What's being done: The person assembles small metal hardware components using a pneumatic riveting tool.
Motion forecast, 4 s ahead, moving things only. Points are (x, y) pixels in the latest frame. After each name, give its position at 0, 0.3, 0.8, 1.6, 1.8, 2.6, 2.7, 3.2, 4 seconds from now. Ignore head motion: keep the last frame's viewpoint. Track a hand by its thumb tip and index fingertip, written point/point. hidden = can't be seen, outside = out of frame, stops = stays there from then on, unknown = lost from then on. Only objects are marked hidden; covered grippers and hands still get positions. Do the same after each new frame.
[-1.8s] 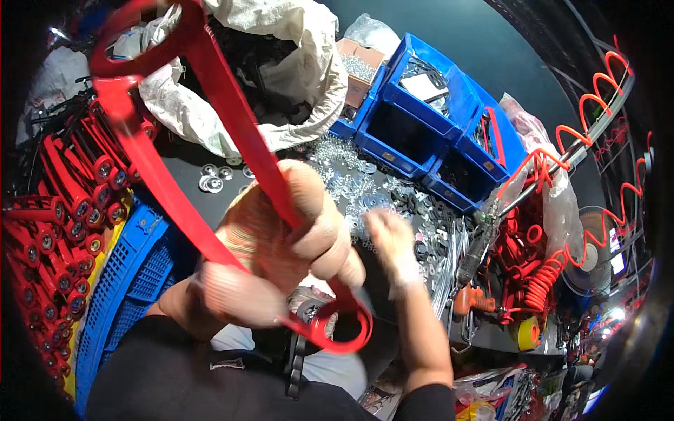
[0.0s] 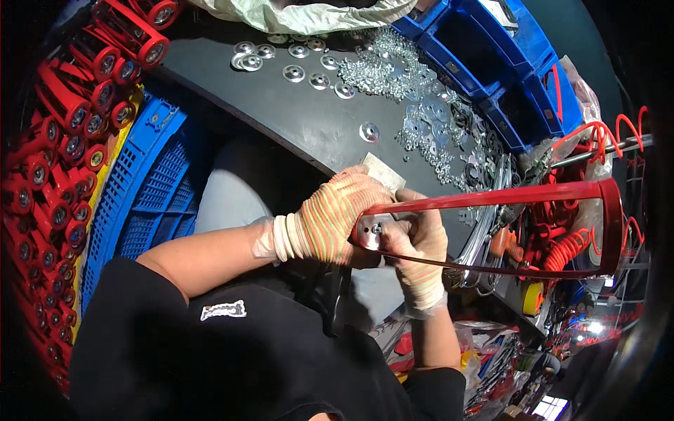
red caulking gun frame: (495, 226) (492, 254) (492, 254) (492, 254) (492, 254) (488, 260) (499, 261) (493, 238) (493, 238)
black caulking gun handle: (339, 289) (341, 276) (341, 276) (341, 276) (341, 276) (325, 276) (343, 286) (337, 269) (337, 269)
orange pneumatic screwdriver: (503, 244) (506, 247) (532, 257) (491, 271) (498, 280) (493, 303) (480, 293) (517, 242) (508, 285)
left hand: (378, 258)/(391, 208) (366, 205)/(382, 154) (368, 95)/(369, 90) (425, 147)/(427, 154) (414, 148)/(424, 143) (358, 258)/(367, 238) (367, 263)/(376, 240) (407, 105)/(411, 105) (429, 152)/(439, 157)
right hand: (386, 222)/(400, 195) (513, 246)/(518, 232) (526, 268)/(530, 261) (450, 294)/(444, 262) (435, 309)/(445, 273) (560, 398)/(552, 388) (557, 391)/(550, 380) (494, 274)/(477, 248) (470, 294)/(449, 277)

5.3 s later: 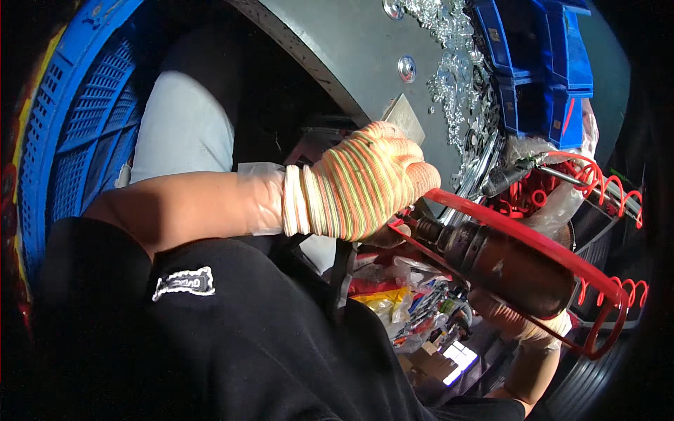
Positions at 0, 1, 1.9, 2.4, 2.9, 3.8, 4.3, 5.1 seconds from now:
red caulking gun frame: (511, 263) outside (405, 2) (412, 2) (459, 225) (420, 233) (424, 222) hidden
black caulking gun handle: (343, 268) (351, 246) (357, 178) (382, 222) (377, 340) hidden hidden hidden
orange pneumatic screwdriver: (511, 268) (487, 235) stops
black straight pneumatic driver: (505, 179) (505, 179) (505, 179) (505, 179) (505, 179) (522, 185) (561, 281) (507, 172)
round perforated metal plate: hidden (424, 194) (402, 141) (408, 163) hidden hidden hidden hidden
shiny metal plunger disc: hidden hidden hidden hidden (479, 221) (444, 244) hidden hidden
left hand: (403, 232)/(425, 185) (450, 171)/(492, 113) (288, 11)/outside outside (414, 284)/(477, 220) (407, 257)/(443, 219) (403, 253)/(430, 214) unknown
right hand: (505, 296)/(505, 283) (399, 269)/(382, 249) (391, 240)/(377, 222) (394, 256)/(379, 240) (487, 186)/(511, 205) (509, 165)/(502, 160) (558, 302)/(559, 229) (479, 178)/(501, 188)

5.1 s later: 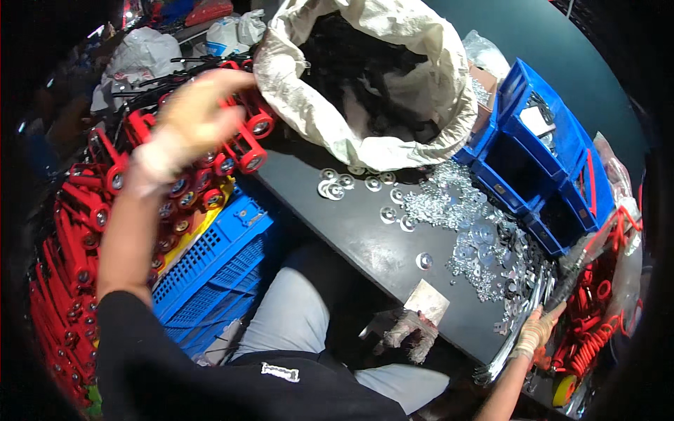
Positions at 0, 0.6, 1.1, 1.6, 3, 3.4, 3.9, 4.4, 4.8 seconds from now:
black caulking gun handle: hidden (354, 79) (421, 166) (472, 243) (473, 269) (476, 277) (475, 273) (468, 246) (423, 360)
steel plunger rod: hidden hidden hidden hidden hidden (516, 362) (491, 316) (470, 314) hidden
small metal release lever: hidden hidden (465, 249) (477, 268) (477, 294) (485, 293) (484, 287) hidden hidden
left hand: (229, 118)/(249, 81) (368, 86)/(358, 82) (423, 164)/(428, 145) (469, 274)/(474, 254) (478, 290)/(477, 272) (468, 314)/(481, 282) (474, 310)/(490, 282) (456, 285)/(487, 238) (407, 362)/(449, 349)
right hand: (542, 309)/(566, 303) (479, 296)/(482, 278) (472, 240)/(466, 230) (489, 270)/(486, 266) (493, 285)/(511, 256) (506, 374)/(518, 369) (482, 393)/(501, 374) (469, 375)/(477, 361) (499, 331)/(502, 326)

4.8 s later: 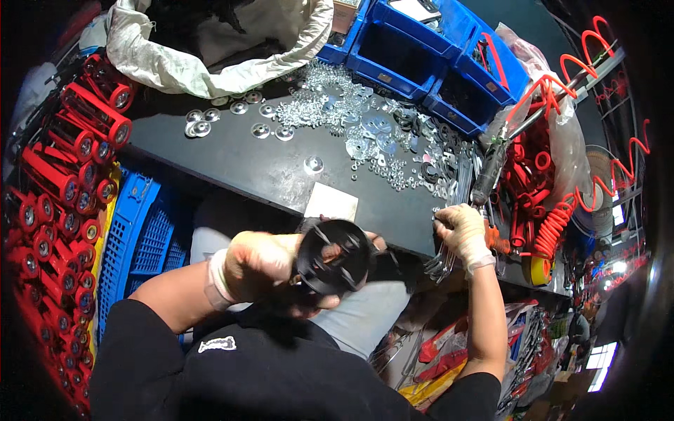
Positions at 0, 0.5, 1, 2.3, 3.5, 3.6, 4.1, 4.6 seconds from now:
black caulking gun handle: (332, 263) (365, 307) (352, 303) (323, 256) (314, 280) stops
black round spacer disc: hidden hidden hidden hidden (343, 237) (336, 243) (323, 252) (327, 248)
left hand: (295, 265)/(369, 246) (390, 298)/(406, 269) (370, 303)/(391, 280) (315, 94)/(318, 92) (332, 267)/(322, 198) (336, 264)/(337, 211) (328, 267)/(331, 240) (334, 263)/(338, 230)
right hand: (439, 224)/(440, 218) (399, 288)/(414, 252) (374, 288)/(389, 243) (342, 328)/(311, 309) (359, 246)/(362, 232) (348, 250)/(354, 243) (508, 228)/(509, 232) (527, 222)/(521, 221)

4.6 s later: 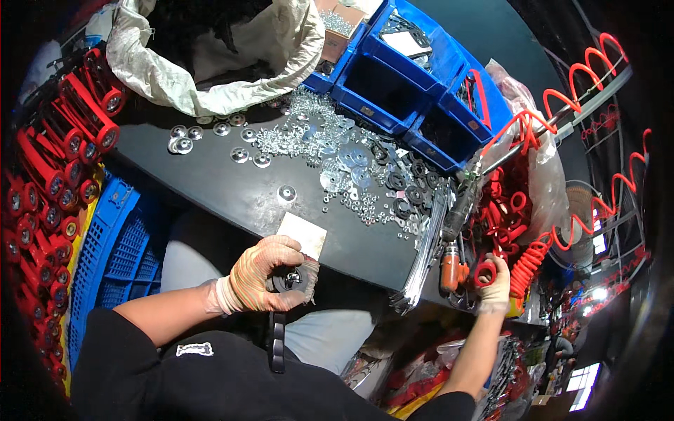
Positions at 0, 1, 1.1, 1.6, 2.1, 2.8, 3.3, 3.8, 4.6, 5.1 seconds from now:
orange pneumatic screwdriver: (452, 270) (452, 270) (452, 270) (452, 270) (448, 274) (427, 274) (383, 285) (385, 291) (466, 324) (427, 268)
black caulking gun handle: (279, 310) (271, 331) (278, 331) (272, 328) (269, 316) (269, 316) (269, 316) (269, 316) (261, 322) (268, 319)
red caulking gun frame: (487, 270) (388, 284) (410, 301) (393, 259) (391, 271) (391, 271) (391, 271) (391, 271) (403, 296) (379, 263)
left hand: (296, 293)/(301, 263) (310, 298)/(306, 264) (320, 302)/(317, 268) (311, 297)/(308, 259) (268, 193)/(275, 173) (302, 167)/(303, 162) (292, 200)/(300, 203) (301, 234)/(304, 188) (290, 312)/(297, 290) (283, 164)/(292, 164)
right hand: (497, 257)/(491, 256) (348, 123)/(356, 130) (360, 120)/(371, 125) (310, 267)/(318, 247) (459, 265)/(459, 257) (411, 302)/(401, 288) (376, 306)/(353, 295) (369, 304)/(359, 303) (564, 372)/(554, 367) (426, 306)/(428, 284)

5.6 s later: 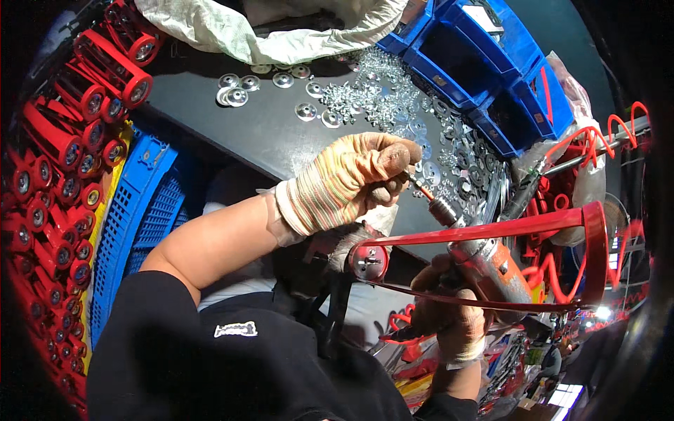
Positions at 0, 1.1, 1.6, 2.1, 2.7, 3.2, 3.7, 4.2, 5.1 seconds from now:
orange pneumatic screwdriver: (490, 272) (484, 298) (483, 296) (529, 251) (504, 253) stops
black straight pneumatic driver: (523, 193) (523, 193) (523, 193) (523, 193) (523, 193) (523, 193) (523, 193) (523, 193) (523, 207)
black caulking gun handle: (338, 303) (338, 303) (333, 317) (298, 314) (199, 255) (334, 240) (363, 272) (425, 405) hidden
steel plunger rod: hidden hidden hidden hidden (341, 266) (357, 152) (352, 182) (447, 327) hidden
red caulking gun frame: (479, 261) (479, 261) (490, 276) (467, 248) (45, 144) (342, 98) (332, 130) hidden (421, 286)
round perforated metal plate: (369, 261) (369, 261) (368, 269) (345, 259) (362, 232) (375, 210) (377, 248) (465, 360) hidden
shiny metal plunger disc: hidden hidden hidden hidden hidden hidden (302, 43) hidden (437, 289)
left hand: (400, 149)/(415, 155) (426, 179)/(425, 191) (375, 290)/(391, 235) (356, 279)/(370, 236) (136, 215)/(234, 69) (241, 94)/(235, 82) (297, 53)/(307, 64) (383, 392)/(475, 16) (406, 308)/(424, 267)
right hand: (457, 292)/(435, 262) (475, 299)/(451, 277) (440, 318)/(440, 309) (528, 292)/(523, 275) (390, 331)/(389, 315) (397, 281)/(390, 278) (410, 308)/(406, 318) (452, 270)/(432, 244) (518, 194)/(500, 198)

